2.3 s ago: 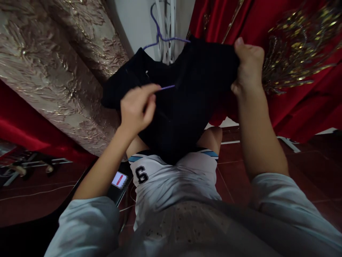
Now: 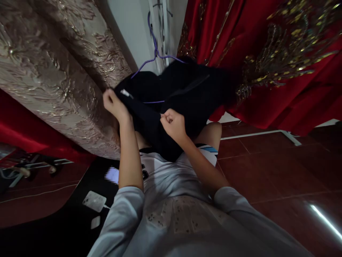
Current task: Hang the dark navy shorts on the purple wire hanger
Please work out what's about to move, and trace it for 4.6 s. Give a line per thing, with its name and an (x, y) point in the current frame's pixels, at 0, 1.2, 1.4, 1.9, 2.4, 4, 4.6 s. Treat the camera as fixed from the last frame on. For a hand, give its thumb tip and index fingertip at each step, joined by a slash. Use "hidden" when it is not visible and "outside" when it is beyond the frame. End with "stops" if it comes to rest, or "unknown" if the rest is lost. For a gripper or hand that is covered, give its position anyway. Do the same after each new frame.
dark navy shorts: (174, 104) (181, 130) (172, 139) (173, 130) (171, 124) (171, 103) (167, 117)
purple wire hanger: (158, 64) (158, 64) (158, 64) (158, 64) (158, 64) (151, 63) (107, 56)
left hand: (113, 84)/(119, 91) (167, 114)/(171, 121) (172, 120)/(173, 112) (161, 143)/(155, 144) (130, 123)/(130, 121) (119, 83)/(124, 92) (131, 77)/(129, 81)
right hand: (162, 116)/(166, 122) (170, 138)/(169, 124) (172, 133)/(165, 123) (175, 103)/(170, 97) (192, 96)/(199, 99) unknown

